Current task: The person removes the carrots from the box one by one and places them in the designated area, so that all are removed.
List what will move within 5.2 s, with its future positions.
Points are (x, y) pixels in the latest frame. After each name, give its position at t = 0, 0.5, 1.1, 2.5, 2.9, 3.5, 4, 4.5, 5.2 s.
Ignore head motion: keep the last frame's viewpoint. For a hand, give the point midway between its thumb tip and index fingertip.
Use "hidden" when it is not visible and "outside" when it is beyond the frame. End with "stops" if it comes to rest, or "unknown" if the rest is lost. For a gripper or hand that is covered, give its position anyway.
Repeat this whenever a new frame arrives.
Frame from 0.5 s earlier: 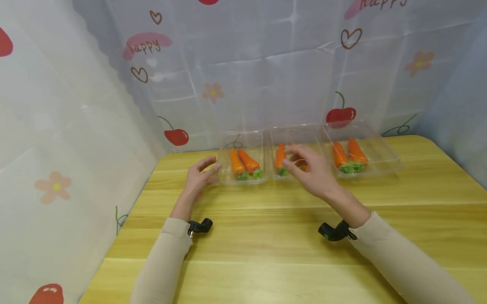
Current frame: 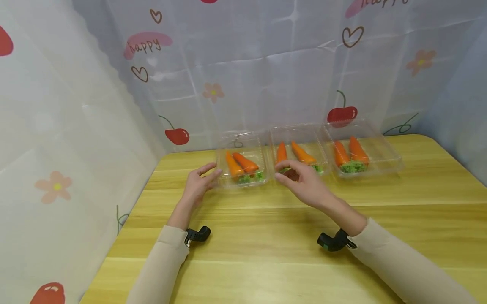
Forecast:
clear plastic clamshell box: (240, 163) (239, 167) (236, 172) (229, 183) (228, 189) (226, 197) stops
dark orange toy carrot: (246, 164) (243, 167) (238, 170) (231, 181) (229, 186) (226, 195) stops
light orange toy carrot: (234, 166) (231, 170) (227, 174) (222, 189) (222, 197) (222, 208) stops
left hand: (221, 167) (220, 172) (218, 177) (197, 180) (190, 184) (188, 196) (188, 210) (187, 216) (186, 216)
right hand: (276, 174) (263, 193) (248, 197) (246, 209) (252, 214) (262, 212) (266, 206) (271, 194) (266, 226)

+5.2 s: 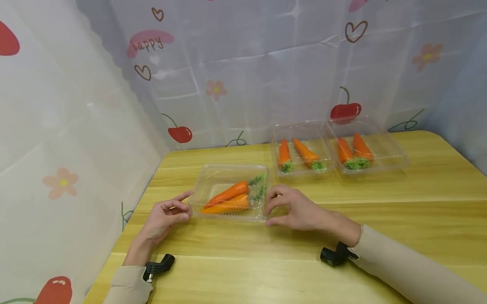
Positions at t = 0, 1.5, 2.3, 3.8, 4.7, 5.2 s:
clear plastic clamshell box: (230, 193) (229, 191) (229, 188) (232, 180) (231, 186) (231, 186)
right hand: (269, 223) (265, 209) (263, 180) (263, 124) (255, 143) (249, 148)

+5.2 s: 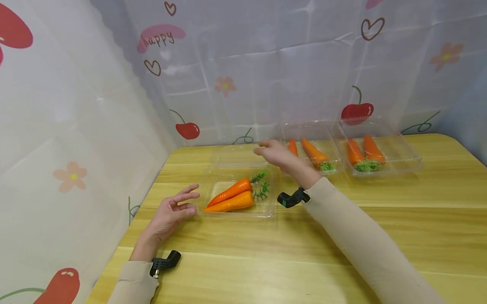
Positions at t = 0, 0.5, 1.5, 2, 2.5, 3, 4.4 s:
dark orange toy carrot: (233, 190) (233, 190) (233, 190) (232, 192) (231, 193) (227, 189) (260, 167)
right hand: (258, 147) (246, 155) (233, 181) (232, 190) (233, 195) (232, 191) (264, 166)

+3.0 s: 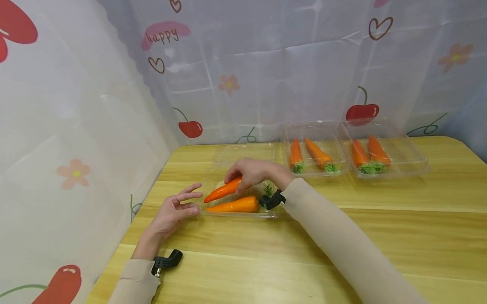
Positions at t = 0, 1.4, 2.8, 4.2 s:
dark orange toy carrot: (229, 188) (264, 167) (349, 148) (435, 145)
right hand: (234, 191) (267, 166) (355, 149) (445, 145)

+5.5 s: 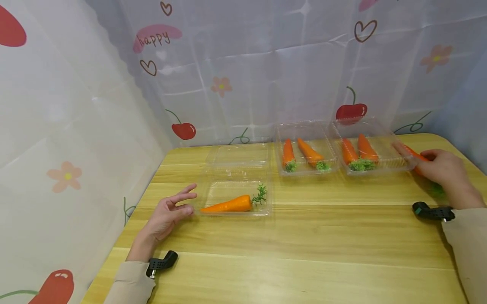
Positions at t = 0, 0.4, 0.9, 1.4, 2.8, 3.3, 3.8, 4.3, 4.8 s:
right hand: (422, 156) (427, 154) (429, 145) (414, 129) (307, 150) (285, 167) (267, 177) (256, 186) (246, 184)

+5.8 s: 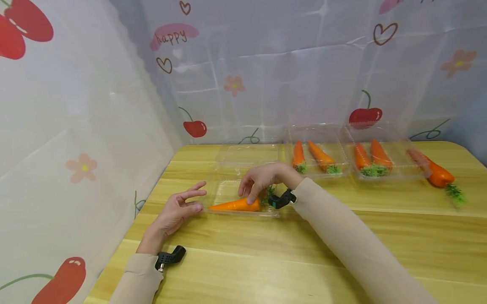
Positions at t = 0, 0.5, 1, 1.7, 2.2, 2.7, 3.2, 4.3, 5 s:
light orange toy carrot: (240, 204) (238, 201) (238, 199) (235, 194) (236, 193) (242, 182) (256, 177) (291, 175) (318, 170)
right hand: (245, 199) (246, 201) (248, 199) (247, 193) (248, 192) (251, 184) (264, 181) (298, 179) (325, 175)

